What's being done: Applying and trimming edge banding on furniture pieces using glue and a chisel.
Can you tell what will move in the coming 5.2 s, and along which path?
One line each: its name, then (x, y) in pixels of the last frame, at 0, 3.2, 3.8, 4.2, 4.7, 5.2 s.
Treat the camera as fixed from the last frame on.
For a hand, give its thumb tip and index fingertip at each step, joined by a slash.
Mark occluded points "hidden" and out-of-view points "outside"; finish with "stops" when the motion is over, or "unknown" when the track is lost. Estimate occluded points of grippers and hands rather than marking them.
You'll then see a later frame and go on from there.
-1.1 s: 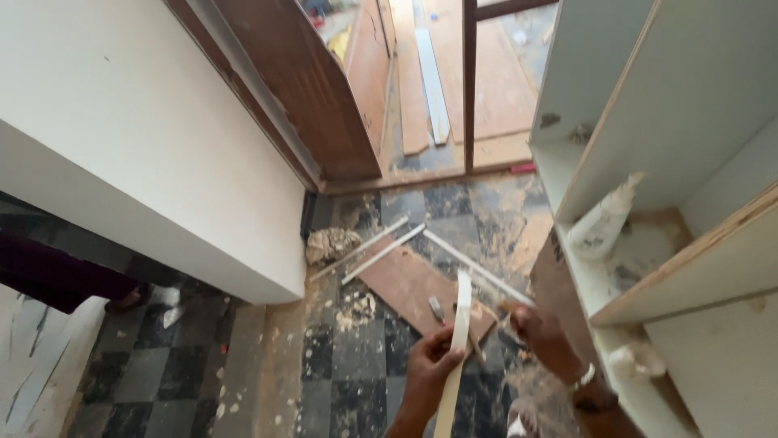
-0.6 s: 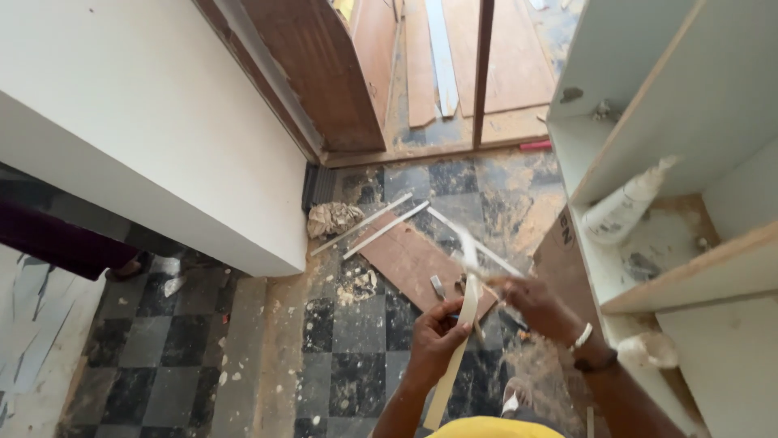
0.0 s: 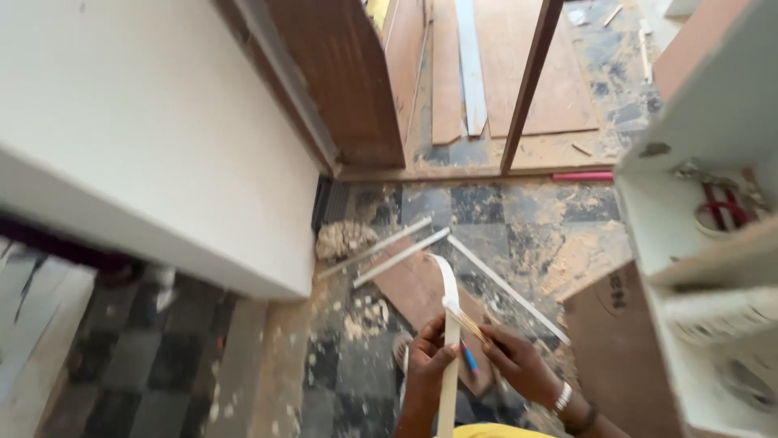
cream edge banding strip: (451, 314) (607, 52) (626, 38) (616, 41) (599, 63) (581, 119)
wooden glue spreader stick: (470, 326) hidden (625, 70) (616, 63) (600, 97) (578, 133)
left hand: (453, 343)/(448, 312) (585, 56)/(595, 58) (594, 45)/(601, 48) (595, 42)/(609, 49) (571, 63)/(582, 68) (553, 111)/(559, 120)

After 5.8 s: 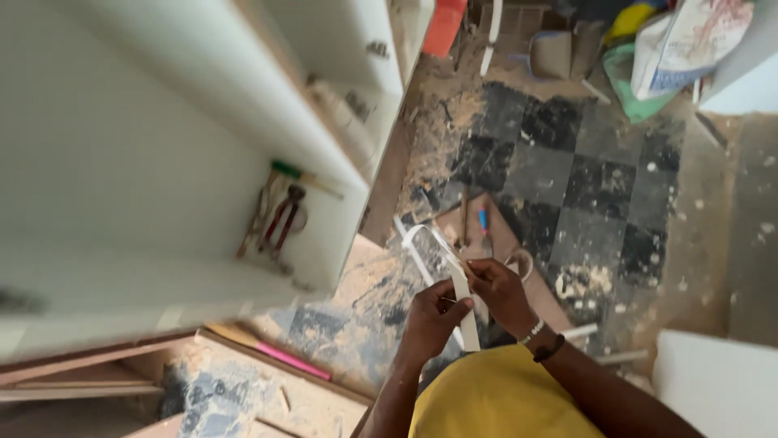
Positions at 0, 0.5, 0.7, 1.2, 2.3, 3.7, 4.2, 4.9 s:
cream edge banding strip: (447, 252) (625, 49) (719, 13) outside outside (615, 36) (650, 63) (681, 71)
wooden glue spreader stick: (455, 255) (666, 94) (724, 21) outside outside (585, 46) (586, 65) (674, 52)
left hand: (467, 299)/(467, 284) (624, 119)/(615, 112) (703, 72)/(698, 60) outside outside outside/(634, 6) outside/(666, 27) outside/(690, 30)
right hand: (469, 279)/(468, 269) (674, 127)/(661, 126) (754, 38)/(730, 47) outside/(763, 56) outside (591, 2)/(587, 16) (582, 20)/(584, 22) (675, 10)/(665, 19)

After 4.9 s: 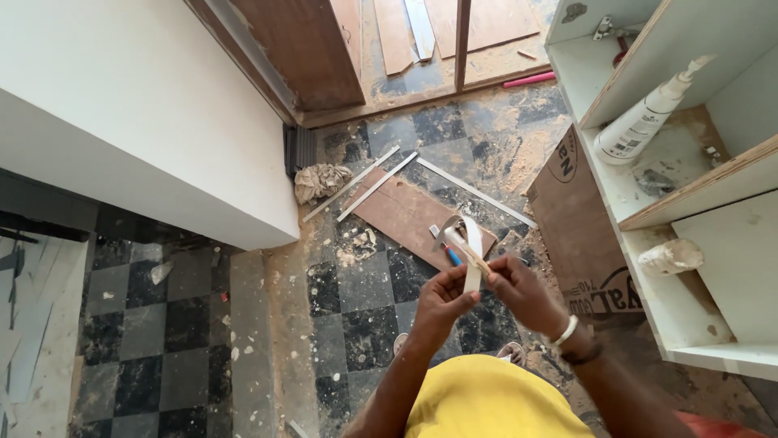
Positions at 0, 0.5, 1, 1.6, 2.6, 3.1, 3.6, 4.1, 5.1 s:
cream edge banding strip: (470, 226) (463, 228) (461, 222) (473, 237) (447, 259) (437, 252) (432, 243) stops
wooden glue spreader stick: (472, 255) (490, 262) (477, 262) (501, 265) (491, 281) (479, 297) (487, 281) (465, 282) (480, 279)
left hand: (477, 296)/(474, 271) (470, 297)/(465, 271) (477, 290)/(473, 266) (489, 297)/(483, 273) (448, 270)/(463, 265) (438, 265)/(453, 261) (435, 263)/(451, 257) (445, 269)/(462, 262) (442, 264)/(458, 260)
right hand: (492, 277)/(489, 277) (513, 281)/(510, 288) (492, 286)/(494, 284) (500, 288)/(497, 303) (501, 302)/(489, 314) (499, 317)/(476, 323) (515, 300)/(495, 299) (496, 281)/(486, 288) (508, 291)/(501, 301)

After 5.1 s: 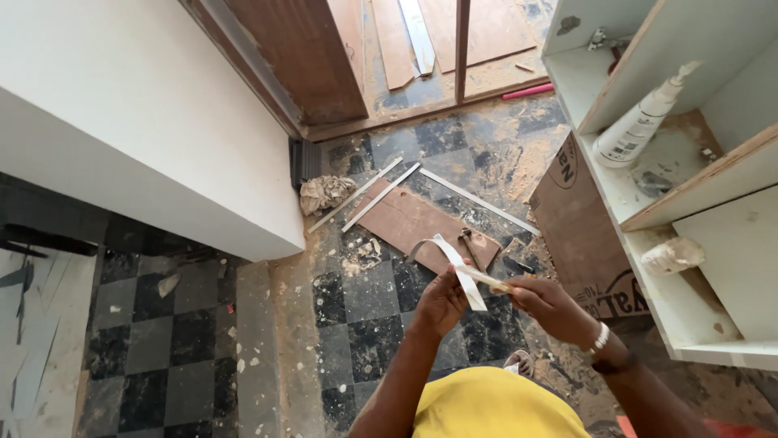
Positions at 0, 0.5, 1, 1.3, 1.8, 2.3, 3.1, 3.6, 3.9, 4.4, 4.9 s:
cream edge banding strip: (444, 246) (448, 252) (441, 253) (442, 249) (443, 249) (438, 269) (441, 276) (434, 271) (392, 226) (339, 147) (417, 202)
wooden glue spreader stick: (487, 280) (476, 298) (486, 312) (482, 277) (481, 308) (681, 272) stops
left hand: (449, 268)/(465, 264) (449, 267)/(465, 263) (439, 265)/(455, 260) (441, 264)/(458, 262) (445, 263)/(461, 260) (431, 275)/(442, 272) (436, 284)/(449, 283) (429, 278)/(440, 276) (393, 237)/(403, 228) (410, 224)/(411, 214) (408, 226)/(420, 228)
right hand: (515, 293)/(509, 303) (506, 301)/(495, 308) (509, 333)/(495, 319) (511, 295)/(495, 299) (510, 312)/(497, 324) (672, 290)/(655, 278) (674, 285)/(691, 280) (672, 301)/(725, 301) (644, 313)/(688, 302) (582, 306)/(598, 294) (507, 235)/(501, 229)

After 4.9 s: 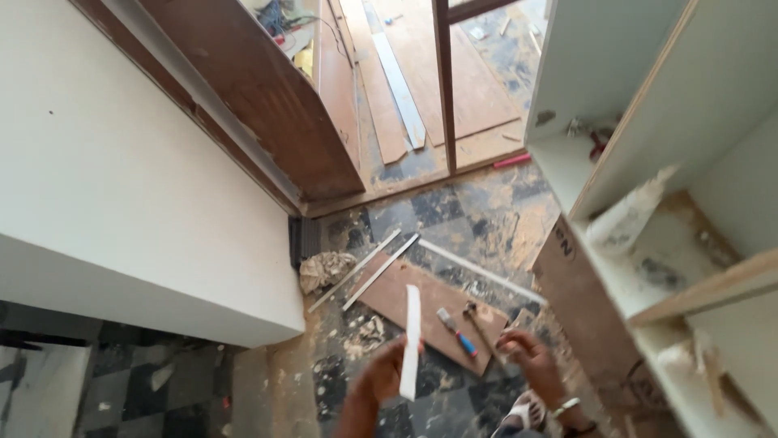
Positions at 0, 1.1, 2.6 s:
cream edge banding strip: (413, 310) (408, 253) (418, 307)
left hand: (405, 340)/(418, 340) (415, 291)/(408, 289) (389, 274)/(393, 271)
right hand: (511, 342)/(505, 333) (436, 233)/(467, 197) (490, 342)/(488, 347)

